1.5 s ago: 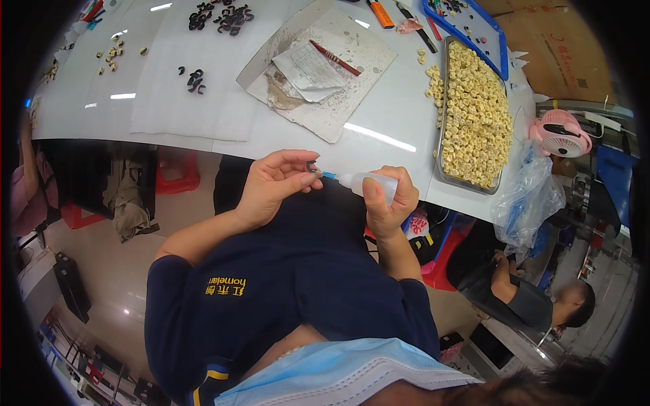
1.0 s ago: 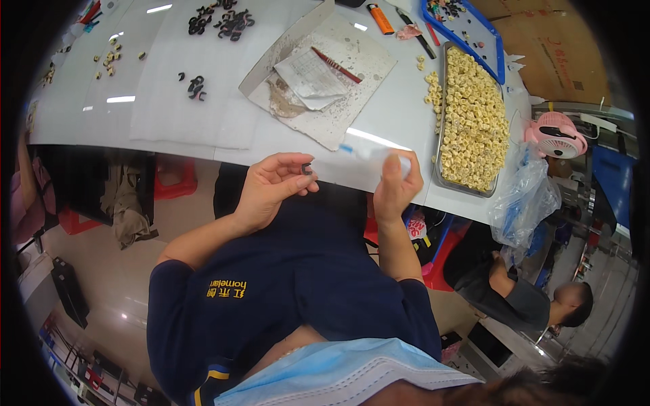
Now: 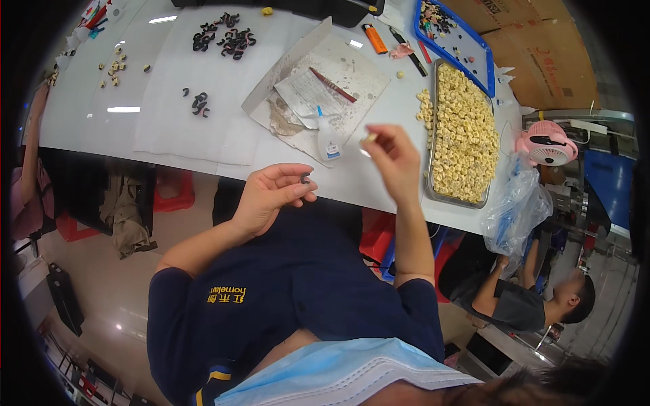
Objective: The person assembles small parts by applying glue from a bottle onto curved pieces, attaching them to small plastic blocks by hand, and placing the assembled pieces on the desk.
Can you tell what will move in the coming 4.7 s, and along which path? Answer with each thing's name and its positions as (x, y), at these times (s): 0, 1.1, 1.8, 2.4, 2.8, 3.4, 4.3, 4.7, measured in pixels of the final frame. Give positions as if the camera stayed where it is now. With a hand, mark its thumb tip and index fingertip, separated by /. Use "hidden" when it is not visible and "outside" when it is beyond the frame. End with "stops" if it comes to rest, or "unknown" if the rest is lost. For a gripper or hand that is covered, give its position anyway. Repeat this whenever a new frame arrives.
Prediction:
glue bottle with blue nozzle: (327, 139) (327, 139) (327, 139) (327, 139) (327, 139) (339, 142) (353, 175) (362, 179)
dark curved piece: (306, 179) (328, 211) (332, 201) (312, 185) hidden hidden hidden hidden
small cream plastic block: (371, 137) (343, 221) (350, 212) (315, 192) hidden hidden hidden hidden
dark curved piece: (186, 91) (186, 91) (186, 91) (186, 91) (186, 91) (184, 85) (278, 151) (321, 183)
left hand: (301, 187)/(308, 170) (322, 215)/(330, 203) (325, 193)/(339, 198) (300, 173)/(316, 183) (139, 88)/(138, 73) (178, 91)/(182, 75) (326, 181)/(335, 173) (320, 190)/(325, 177)
right hand: (366, 144)/(370, 125) (322, 226)/(327, 206) (333, 209)/(343, 193) (315, 194)/(323, 178) (338, 170)/(345, 158) (335, 152)/(350, 138) (345, 184)/(348, 166) (355, 187)/(359, 171)

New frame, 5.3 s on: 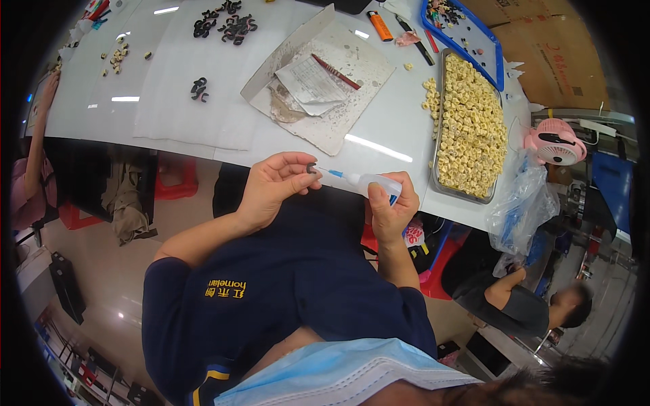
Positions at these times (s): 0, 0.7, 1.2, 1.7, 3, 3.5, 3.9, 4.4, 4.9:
glue bottle with blue nozzle: (373, 185) (367, 187) (373, 191) (369, 191) (350, 112) stops
dark curved piece: (311, 167) (311, 169) (311, 170) (310, 169) (304, 164) (331, 171) (329, 172) (328, 199) (332, 189)
small cream plastic block: hidden hidden hidden hidden hidden (333, 178) (331, 176) (330, 203) (333, 193)
right hand: (370, 184)/(377, 183) (356, 182)/(368, 182) (361, 187)/(373, 187) (358, 187)/(370, 187) (381, 118)/(377, 105) (329, 186)/(334, 160) (333, 180)/(338, 160) (322, 216)/(332, 194) (324, 206)/(340, 185)

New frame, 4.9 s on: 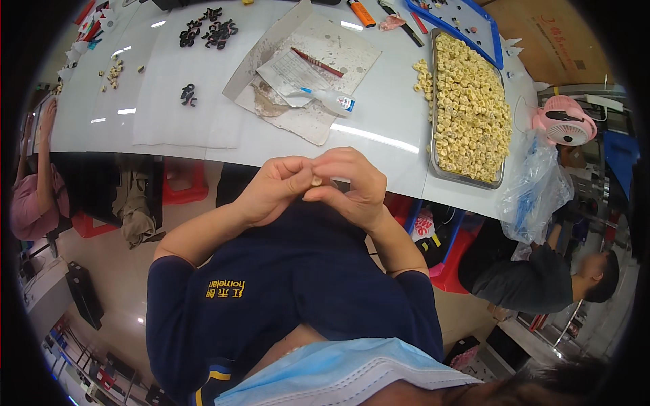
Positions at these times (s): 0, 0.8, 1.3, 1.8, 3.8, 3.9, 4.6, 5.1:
glue bottle with blue nozzle: (334, 99) (334, 99) (334, 99) (334, 99) (352, 171) (354, 172) (354, 176) (365, 160)
dark curved piece: (316, 179) (283, 157) hidden hidden hidden hidden hidden hidden
small cream plastic block: (317, 182) (283, 160) hidden hidden hidden hidden hidden hidden
dark curved piece: hidden hidden hidden (188, 73) hidden hidden hidden (293, 157)
left hand: (311, 175)/(323, 176) (274, 153)/(293, 155) (170, 80)/(172, 68) (183, 80)/(194, 65) unknown
right hand: (308, 196)/(321, 173) (291, 168)/(292, 147) (324, 134)/(328, 124) (360, 103)/(367, 90) (343, 170)/(357, 167) (345, 169)/(358, 169) (346, 173)/(359, 171) (360, 154)/(368, 150)

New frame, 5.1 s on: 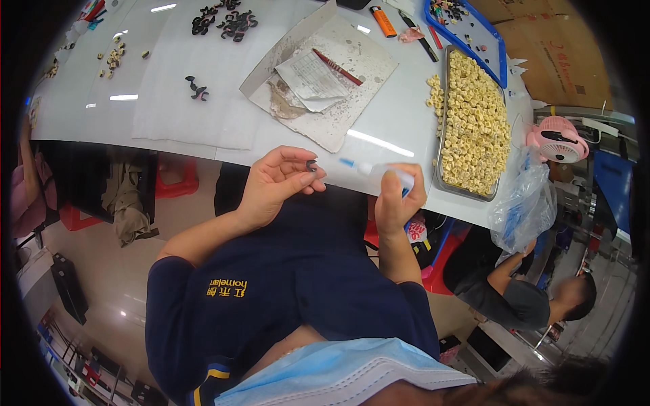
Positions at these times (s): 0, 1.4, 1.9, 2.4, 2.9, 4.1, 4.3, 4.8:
glue bottle with blue nozzle: (387, 176) (332, 109) stops
dark curved piece: (311, 165) (317, 176) (318, 172) (320, 169) (327, 182) (335, 178) (329, 173) (190, 81)
small cream plastic block: hidden hidden (360, 150) (334, 174) (329, 186) (334, 181) (328, 175) (190, 83)
right hand: (378, 168)/(385, 164) (417, 93)/(418, 85) (356, 154)/(357, 135) (334, 178)/(337, 160) (329, 188)/(332, 166) (338, 185)/(346, 170) (331, 181)/(339, 166) (325, 165)/(343, 133)

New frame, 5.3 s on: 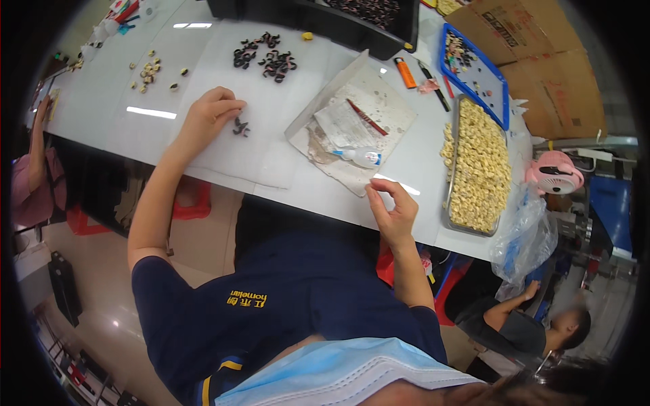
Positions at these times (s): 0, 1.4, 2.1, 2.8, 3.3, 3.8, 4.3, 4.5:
glue bottle with blue nozzle: (362, 156) (388, 183) (399, 225) (398, 226) (398, 226) (395, 231) (397, 184) (377, 161)
dark curved piece: hidden (339, 203) (342, 208) hidden hidden hidden (346, 208) (358, 208)
left hand: (235, 111)/(240, 104) (340, 210)/(343, 194) (338, 216)/(345, 198) unknown
right hand: (372, 190)/(377, 182) (380, 189)/(386, 180) (392, 225)/(394, 219) unknown

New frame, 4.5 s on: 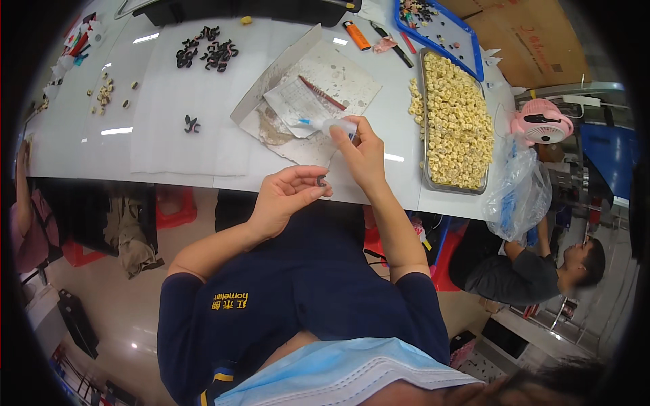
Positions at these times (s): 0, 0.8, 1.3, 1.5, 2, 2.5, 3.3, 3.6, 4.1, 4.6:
glue bottle with blue nozzle: (335, 128) (323, 145) stops
dark curved piece: (321, 181) (311, 169) (307, 174) (310, 175) (365, 204) (359, 194) (324, 189) (318, 184) (322, 181) (320, 200)
small cream plastic block: hidden hidden hidden hidden hidden hidden (359, 105) (364, 105) (331, 185) (325, 202)
handful of cream plastic blocks: hidden hidden hidden hidden (457, 120) (429, 113) (413, 109) stops
left hand: (319, 191)/(323, 171) (309, 177)/(314, 156) (304, 185)/(308, 164) (307, 183)/(311, 164) (359, 210)/(368, 198) (354, 201)/(362, 188) (318, 198)/(326, 182) (313, 193)/(320, 176) (316, 188)/(324, 173) (314, 202)/(325, 190)
right hand: (335, 130)/(342, 128) (382, 116)/(384, 103) (399, 80)/(405, 79) (395, 108)/(395, 101) (441, 113)/(462, 108) (417, 111)/(422, 97) (364, 112)/(363, 100) (366, 112)/(368, 101) (333, 187)/(337, 177) (329, 203)/(338, 196)

